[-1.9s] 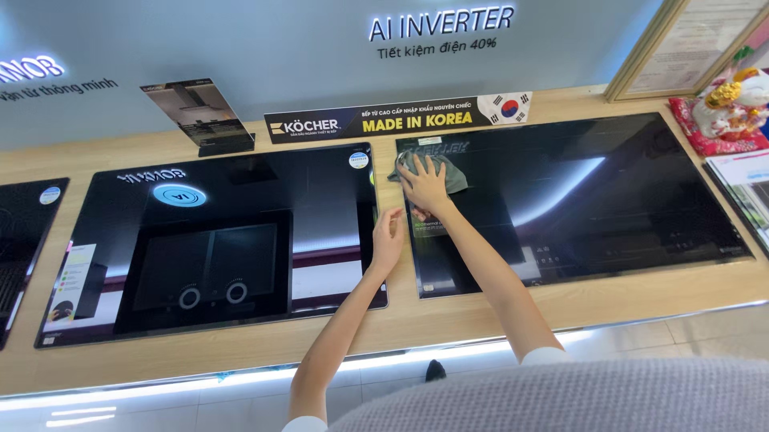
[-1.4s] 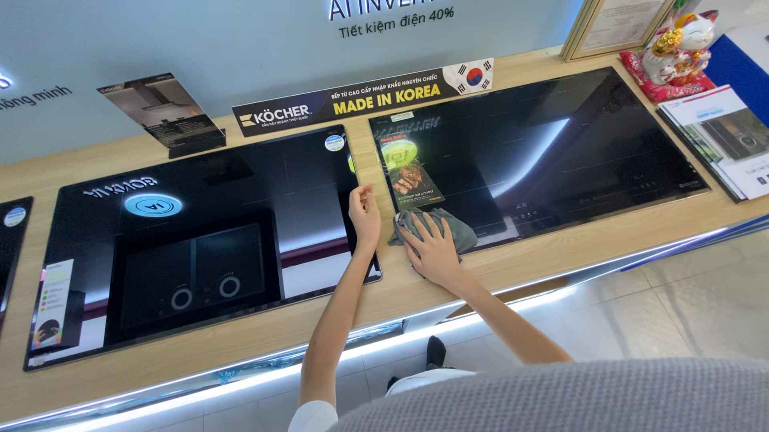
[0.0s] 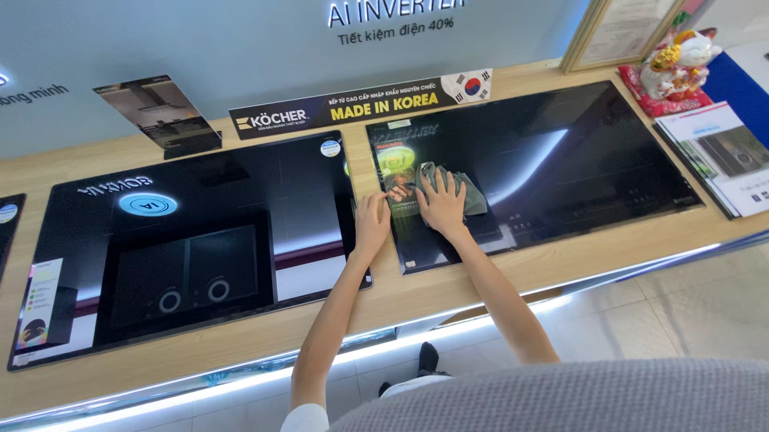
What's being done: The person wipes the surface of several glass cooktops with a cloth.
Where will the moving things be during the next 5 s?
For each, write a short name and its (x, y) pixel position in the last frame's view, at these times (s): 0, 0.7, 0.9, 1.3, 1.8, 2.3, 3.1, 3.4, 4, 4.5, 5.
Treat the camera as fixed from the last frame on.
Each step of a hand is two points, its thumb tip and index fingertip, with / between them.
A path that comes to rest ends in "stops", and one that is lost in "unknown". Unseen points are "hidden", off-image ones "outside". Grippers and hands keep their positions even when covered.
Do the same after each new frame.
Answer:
gray cleaning cloth: (451, 192) (443, 179) (434, 138) (430, 140) (480, 225) (470, 196) (460, 140) (499, 199) (509, 219) (462, 122) (489, 163)
left hand: (385, 204)/(384, 195) (413, 213)/(404, 190) (415, 212)/(407, 188) (413, 212)/(405, 192) (421, 204)/(415, 185) (436, 204)/(430, 186) (434, 201)/(428, 188) (437, 201)/(433, 190) (476, 204)/(468, 183) (474, 202)/(468, 185) (468, 197)/(465, 184)
right hand: (419, 192)/(423, 173) (415, 183)/(415, 164) (405, 141)/(407, 122) (405, 145)/(408, 126) (445, 229)/(449, 207) (442, 200)/(444, 178) (434, 142)/(440, 122) (469, 199)/(476, 176) (475, 222)/(477, 198) (434, 124)/(436, 104) (462, 169)/(464, 147)

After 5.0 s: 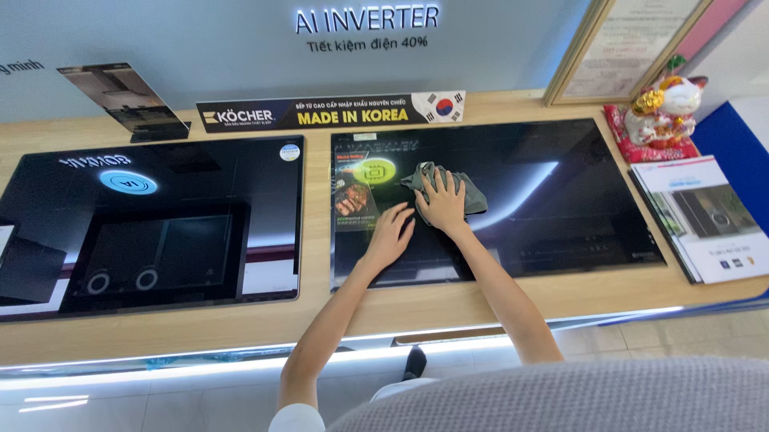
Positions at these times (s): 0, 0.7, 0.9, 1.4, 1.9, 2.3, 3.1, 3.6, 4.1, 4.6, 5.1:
gray cleaning cloth: (447, 192) (466, 279) (463, 242) (450, 150) (462, 183) (482, 259) (473, 163) (479, 165) (512, 257) (500, 206) (485, 148)
left hand: (412, 225)/(411, 211) (417, 223)/(416, 211) (417, 223)/(415, 208) (415, 222)/(415, 207) (417, 223)/(417, 210) (433, 221)/(431, 207) (441, 215)/(437, 199) stops
right hand: (418, 194)/(423, 172) (434, 278)/(439, 253) (431, 240)/(435, 217) (423, 145)/(430, 127) (434, 183)/(441, 163) (450, 261)/(457, 238) (445, 160)/(449, 140) (451, 164)/(458, 146) (479, 257)/(488, 233) (468, 206)/(474, 184) (456, 147)/(463, 129)

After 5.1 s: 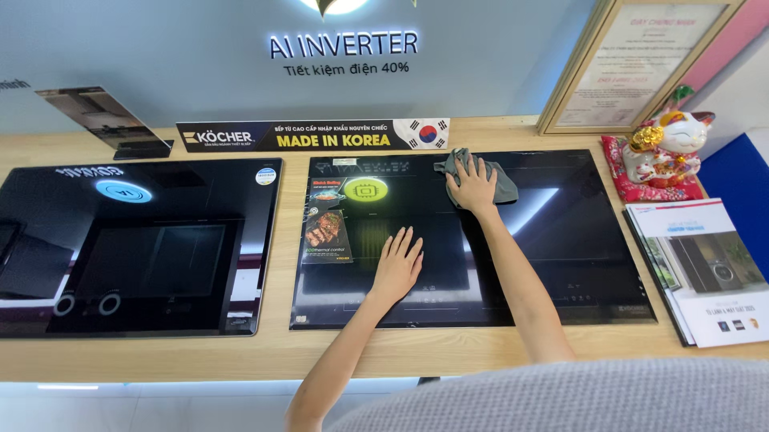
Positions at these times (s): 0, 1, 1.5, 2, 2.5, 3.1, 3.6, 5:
gray cleaning cloth: (478, 180) (500, 288) (495, 231) (491, 181) (500, 216) (519, 303) (522, 243) (552, 278)
left hand: (420, 256)/(420, 238) (423, 258)/(421, 241) (420, 259)/(419, 242) (417, 258)/(416, 240) (420, 253)/(419, 235) (464, 273)/(463, 258) (481, 269)/(479, 250) (484, 267)/(482, 249)
right hand: (447, 177)/(457, 158) (464, 284)/(475, 261) (463, 228)/(472, 207) (461, 175)/(471, 157) (469, 212)/(479, 193) (483, 294)/(497, 271) (489, 237)/(499, 216) (515, 276)/(526, 252)

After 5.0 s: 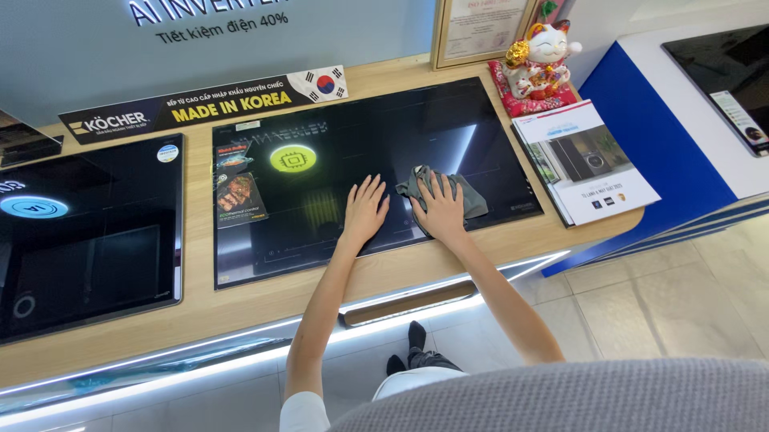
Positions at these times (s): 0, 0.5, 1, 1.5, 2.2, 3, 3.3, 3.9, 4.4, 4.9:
gray cleaning cloth: (445, 197) (444, 190) (428, 123) (426, 122) (457, 206) (436, 115) (432, 108) (464, 166) (472, 187) (454, 124)
left hand: (386, 200)/(382, 184) (401, 194)/(396, 176) (401, 197)/(397, 178) (399, 196)/(395, 178) (408, 186)/(403, 171) (415, 180)/(410, 163) stops
right hand: (413, 202)/(419, 179) (414, 190)/(418, 168) (400, 124)/(406, 105) (401, 124)/(407, 107) (425, 207)/(433, 186) (410, 117)/(414, 98) (407, 110)/(412, 92) (435, 170)/(442, 150) (442, 189)/(448, 167) (426, 126)/(431, 107)

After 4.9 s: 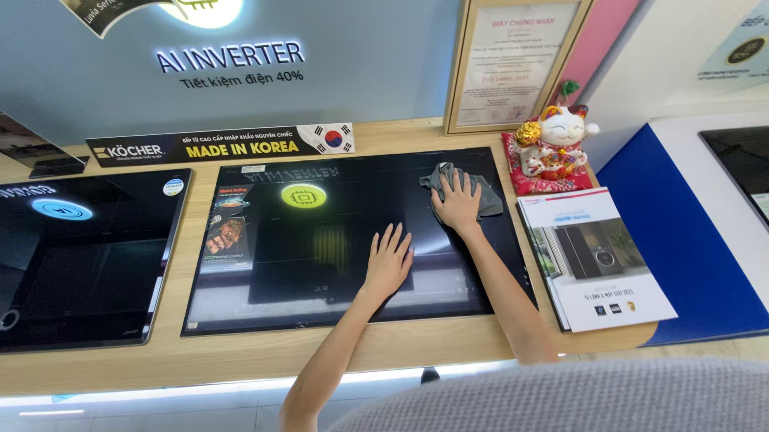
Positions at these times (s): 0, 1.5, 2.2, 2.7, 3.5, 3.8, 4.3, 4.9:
gray cleaning cloth: (463, 194) (493, 294) (477, 178) (474, 169) (507, 276) (518, 312) (494, 226) (481, 160)
left hand: (411, 253)/(408, 235) (450, 250)/(445, 232) stops
right hand: (433, 193)/(441, 175) (460, 288)/(472, 265) (451, 175)/(460, 156) (449, 167)/(458, 151) (475, 269)/(488, 250) (483, 303)/(499, 283) (462, 222)/(474, 201) (458, 152)/(472, 138)

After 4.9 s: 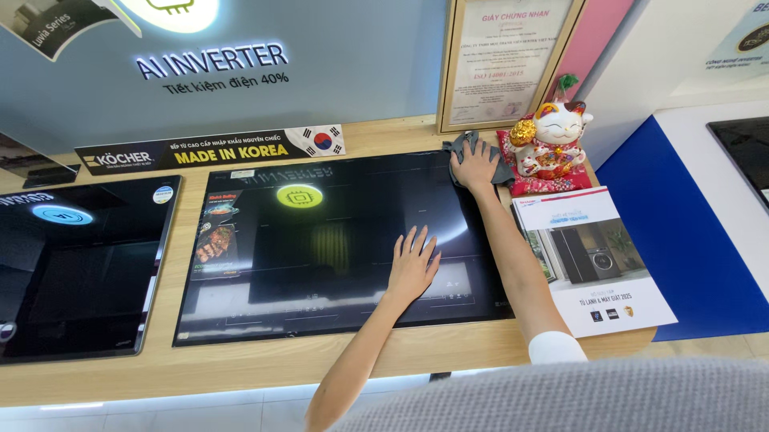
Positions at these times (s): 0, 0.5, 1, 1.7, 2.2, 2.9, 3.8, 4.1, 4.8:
gray cleaning cloth: (477, 161) (486, 215) (507, 298) (473, 188) (464, 167) (481, 266) (469, 216) (451, 170) (457, 212)
left hand: (439, 258)/(434, 238) (442, 256)/(438, 237) (441, 258)/(437, 239) (439, 258)/(433, 239) (436, 258)/(433, 238) (434, 257)/(433, 241) (398, 239)/(397, 226) stops
right hand: (452, 153)/(467, 138) (456, 211)/(469, 191) (474, 291)/(487, 269) (442, 187)/(452, 167) (437, 166)/(447, 147) (450, 261)/(461, 239) (437, 216)/(446, 194) (420, 170)/(430, 150) (426, 214)/(436, 192)

